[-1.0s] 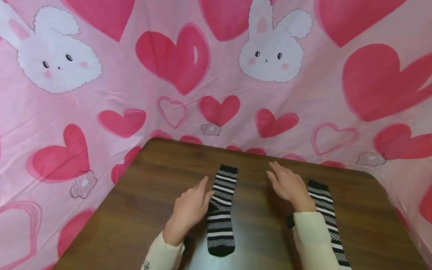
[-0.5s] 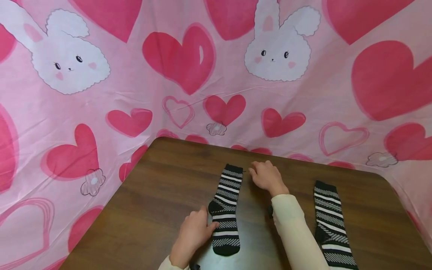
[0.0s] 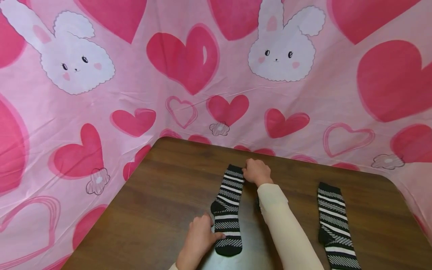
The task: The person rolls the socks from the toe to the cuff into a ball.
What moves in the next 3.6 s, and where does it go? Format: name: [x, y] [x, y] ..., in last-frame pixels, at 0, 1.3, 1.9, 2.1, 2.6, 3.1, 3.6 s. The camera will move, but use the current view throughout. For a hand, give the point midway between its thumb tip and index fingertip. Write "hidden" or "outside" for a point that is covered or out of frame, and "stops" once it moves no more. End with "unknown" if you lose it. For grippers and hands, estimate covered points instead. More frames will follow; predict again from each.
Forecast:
black and white striped sock: [228, 208] [230, 208] [233, 206] [236, 205] [263, 206] [322, 215] [347, 224]
left hand: [218, 235] [220, 228] [224, 223] [229, 223] [257, 228] [321, 241] [353, 254]
right hand: [245, 170] [246, 173] [244, 167] [247, 165] [269, 164] [325, 170] [353, 177]

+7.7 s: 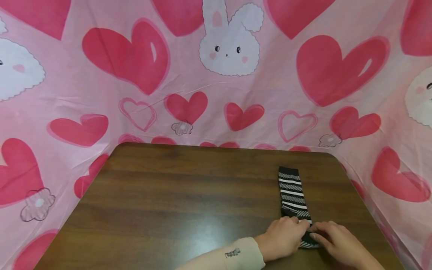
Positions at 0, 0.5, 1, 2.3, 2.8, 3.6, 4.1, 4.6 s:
black and white striped sock: [308, 241] [313, 242] [312, 240] [311, 230] [307, 227] [311, 230] [311, 228] [308, 222]
left hand: [307, 240] [308, 249] [302, 252] [305, 235] [305, 229] [303, 234] [303, 230] [301, 223]
right hand: [312, 238] [317, 242] [315, 246] [314, 235] [310, 226] [312, 235] [312, 232] [310, 225]

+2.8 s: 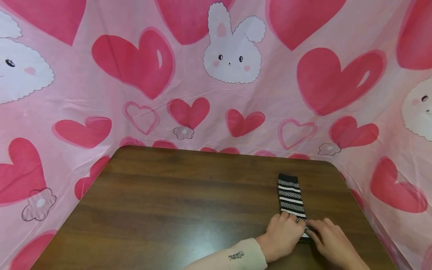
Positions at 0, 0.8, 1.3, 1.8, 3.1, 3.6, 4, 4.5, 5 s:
black and white striped sock: [306, 234] [310, 236] [310, 235] [306, 229] [306, 228] [306, 227] [306, 227] [304, 224] [301, 226]
left hand: [303, 235] [301, 241] [302, 237] [300, 230] [298, 232] [297, 230] [299, 224] stops
right hand: [308, 233] [311, 242] [310, 239] [308, 232] [307, 233] [306, 234] [305, 230] [303, 228] [304, 224]

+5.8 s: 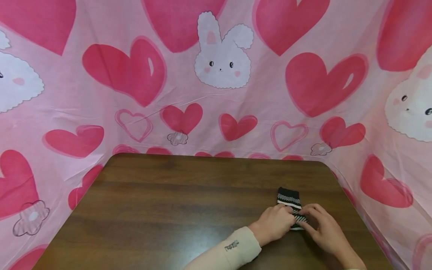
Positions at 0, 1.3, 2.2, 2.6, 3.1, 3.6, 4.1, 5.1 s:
black and white striped sock: [292, 208] [294, 211] [293, 215] [295, 214] [294, 214] [295, 217] [294, 218] [294, 220]
left hand: [293, 227] [291, 223] [292, 217] [292, 223] stops

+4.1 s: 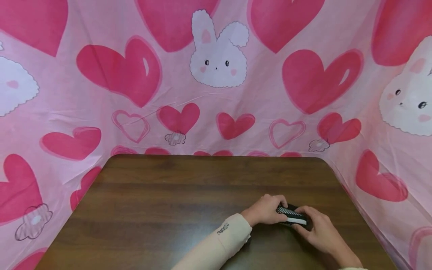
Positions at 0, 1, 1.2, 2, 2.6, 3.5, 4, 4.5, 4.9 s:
black and white striped sock: [292, 215] [293, 217] [294, 217] [293, 213] [305, 206] [300, 197] [301, 199] [299, 203] [297, 207]
black and white striped sock: [292, 216] [293, 218] [294, 218] [293, 213] [305, 206] [300, 197] [301, 199] [299, 203] [297, 207]
left hand: [288, 215] [289, 218] [288, 216] [288, 216] [300, 206] [294, 196] [300, 194] [296, 194] [294, 194]
right hand: [296, 222] [297, 217] [295, 222] [296, 215] [309, 200] [310, 199] [307, 202] [306, 206] [303, 208]

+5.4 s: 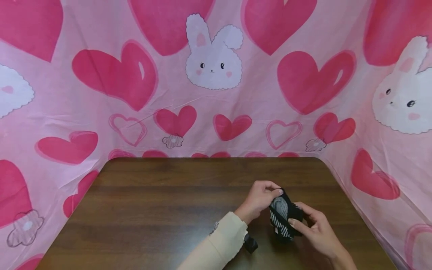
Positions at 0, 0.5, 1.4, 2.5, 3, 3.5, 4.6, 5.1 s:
black and white striped sock: [284, 214] [284, 209] [291, 204] [305, 195] [305, 191] [304, 186] [289, 197] [282, 197]
black and white striped sock: [284, 214] [284, 209] [291, 204] [305, 195] [305, 191] [304, 186] [289, 197] [282, 197]
left hand: [285, 194] [284, 200] [285, 197] [286, 204] [285, 207] [292, 205] [288, 193] [283, 192]
right hand: [290, 216] [292, 208] [300, 206] unknown

